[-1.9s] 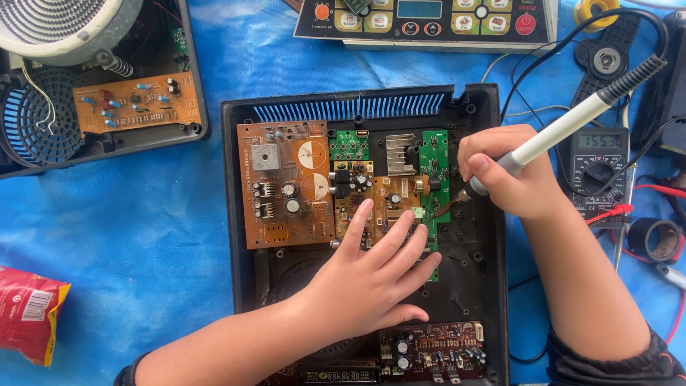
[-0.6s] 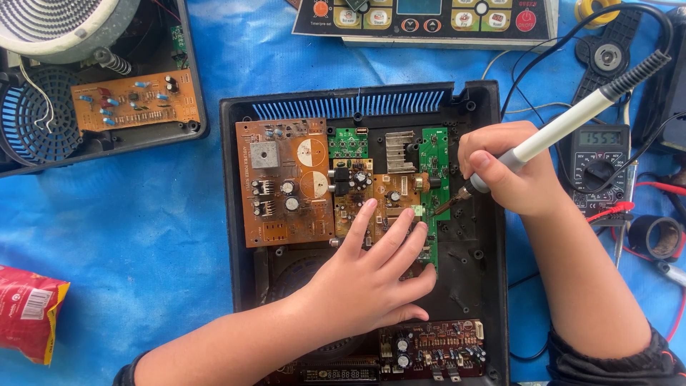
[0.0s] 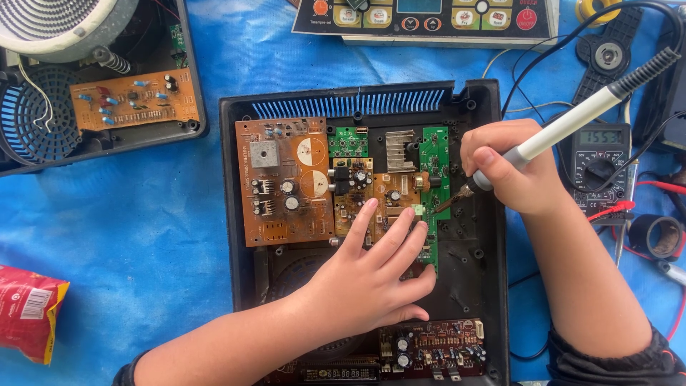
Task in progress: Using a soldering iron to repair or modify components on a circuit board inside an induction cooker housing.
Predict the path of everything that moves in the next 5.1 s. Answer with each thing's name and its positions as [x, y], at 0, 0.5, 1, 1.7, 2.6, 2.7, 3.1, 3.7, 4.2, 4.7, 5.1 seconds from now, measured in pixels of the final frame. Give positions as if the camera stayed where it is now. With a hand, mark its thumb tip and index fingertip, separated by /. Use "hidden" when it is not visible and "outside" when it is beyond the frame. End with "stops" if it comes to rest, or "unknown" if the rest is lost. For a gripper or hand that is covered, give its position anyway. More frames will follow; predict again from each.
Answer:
white and grey soldering iron: [558, 129] [559, 128] [552, 134] [539, 140] [559, 129] [563, 127] [540, 137] [557, 129] [541, 137] [539, 137] [549, 136]
right hand: [475, 146]/[474, 178] [473, 147]/[475, 177] [465, 157]/[474, 184] [451, 180]/[470, 193] [470, 146]/[477, 175] [473, 143]/[478, 175] [451, 180]/[477, 192] [463, 148]/[477, 177] [450, 175]/[479, 186] [446, 178]/[475, 189] [455, 162]/[475, 182]

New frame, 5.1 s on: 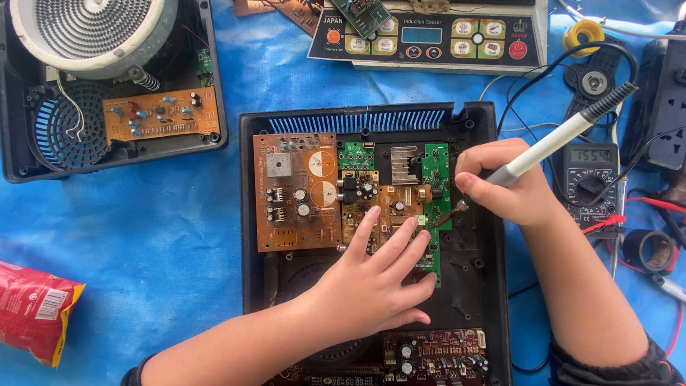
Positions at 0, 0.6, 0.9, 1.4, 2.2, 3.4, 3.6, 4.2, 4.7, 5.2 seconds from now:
white and grey soldering iron: [540, 151] [541, 151] [532, 155] [533, 153] [549, 147] [571, 241] [569, 235] [581, 243] [583, 246] [578, 252]
left hand: [434, 323]/[422, 280] [433, 322]/[422, 279] [433, 323]/[422, 278] [433, 322]/[421, 279] [434, 323]/[421, 279] [431, 326]/[420, 284] [431, 327]/[422, 286] [427, 311]/[429, 251] [429, 312]/[424, 249] [409, 276]/[408, 266]
right hand: [455, 174]/[474, 193] [458, 179]/[480, 196] [448, 190]/[478, 203] [449, 189]/[476, 200] [464, 166]/[475, 188] [503, 224]/[490, 241] [502, 220]/[492, 241] [516, 217]/[500, 241] [520, 221]/[503, 241] [507, 234]/[496, 251]

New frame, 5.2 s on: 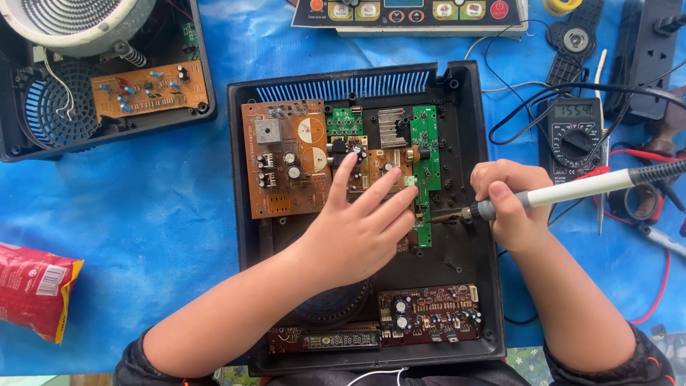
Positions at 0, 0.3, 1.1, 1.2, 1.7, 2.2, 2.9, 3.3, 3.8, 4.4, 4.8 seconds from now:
white and grey soldering iron: [560, 193] [545, 218] [528, 209] [527, 209] [522, 211] [526, 233] [506, 255] [507, 258] [496, 260] [494, 261] [494, 283]
left hand: [400, 232]/[398, 222] [391, 232]/[390, 234] [387, 234]/[381, 241] [388, 235]/[381, 240] [389, 234]/[380, 241] [389, 236]/[382, 241] [389, 232]/[379, 241] stops
right hand: [492, 182]/[483, 203] [478, 214]/[472, 225] [457, 205]/[459, 220] [454, 206]/[459, 221] [449, 210]/[457, 224] [466, 229]/[465, 235] [431, 235]/[442, 247] [433, 237]/[442, 247] [421, 250]/[430, 251] [423, 256]/[429, 253] [418, 278]/[425, 261]

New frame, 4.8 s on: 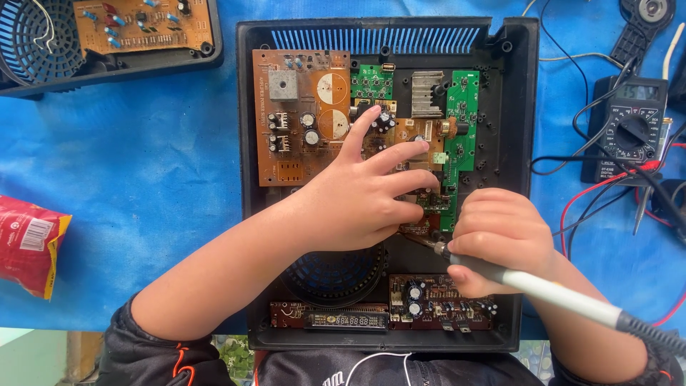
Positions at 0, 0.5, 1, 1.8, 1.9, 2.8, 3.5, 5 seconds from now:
white and grey soldering iron: [537, 286] [546, 284] [546, 278] [567, 256] [573, 257] [578, 239] [581, 240] [574, 242]
left hand: [410, 213]/[403, 221] [412, 214]/[401, 222] [411, 214]/[402, 222] [411, 214]/[402, 221] [411, 216]/[402, 220] [411, 215]/[402, 221] [413, 215]/[402, 221] [406, 214]/[410, 200]
right hand: [449, 272]/[454, 252] [459, 261]/[461, 246] [456, 253]/[458, 242] [493, 212]/[495, 237] [500, 209]/[497, 234] [508, 195]/[509, 226] [512, 195]/[507, 221] [510, 205]/[494, 218]

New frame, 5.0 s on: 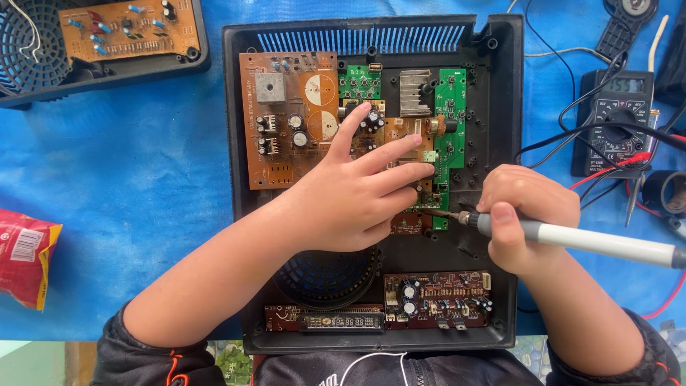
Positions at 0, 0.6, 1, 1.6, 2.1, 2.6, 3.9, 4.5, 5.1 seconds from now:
white and grey soldering iron: [563, 236] [551, 239] [548, 237] [548, 244] [537, 243] [536, 243] [540, 240] [551, 231] [550, 233]
left hand: [397, 213]/[401, 199] [401, 212]/[399, 206] [407, 196]/[389, 213] [402, 190]/[392, 208] [399, 189]/[387, 211] [397, 190]/[386, 213] [405, 198]/[384, 222] [404, 200]/[390, 219] [402, 200]/[390, 219]
right hand: [498, 200]/[484, 214] [479, 204]/[476, 223] [474, 204]/[473, 221] [475, 216]/[471, 225] [459, 220]/[458, 222] [457, 219]/[457, 221] [463, 213]/[461, 217] [480, 196]/[475, 210] [478, 196]/[473, 210]

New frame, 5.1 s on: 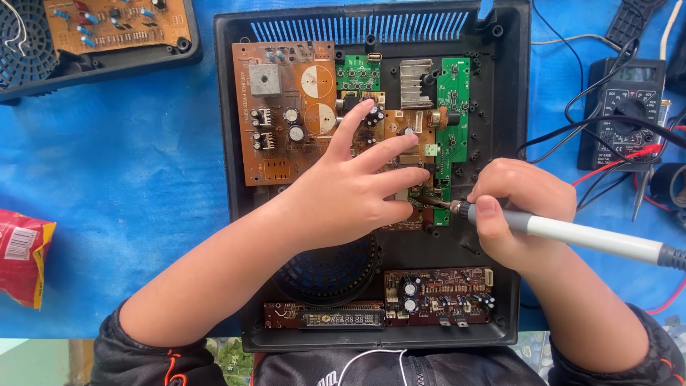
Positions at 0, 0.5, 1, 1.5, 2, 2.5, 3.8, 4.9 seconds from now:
white and grey soldering iron: [556, 231] [560, 236] [562, 260] [545, 261] [545, 256] [576, 245] [562, 260] [533, 276]
right hand: [482, 193]/[476, 207] [484, 196]/[476, 210] [481, 209]/[476, 220] [466, 219]/[467, 226] [468, 211]/[468, 223] [497, 197]/[490, 222] [488, 203]/[489, 228] [458, 216]/[470, 232]

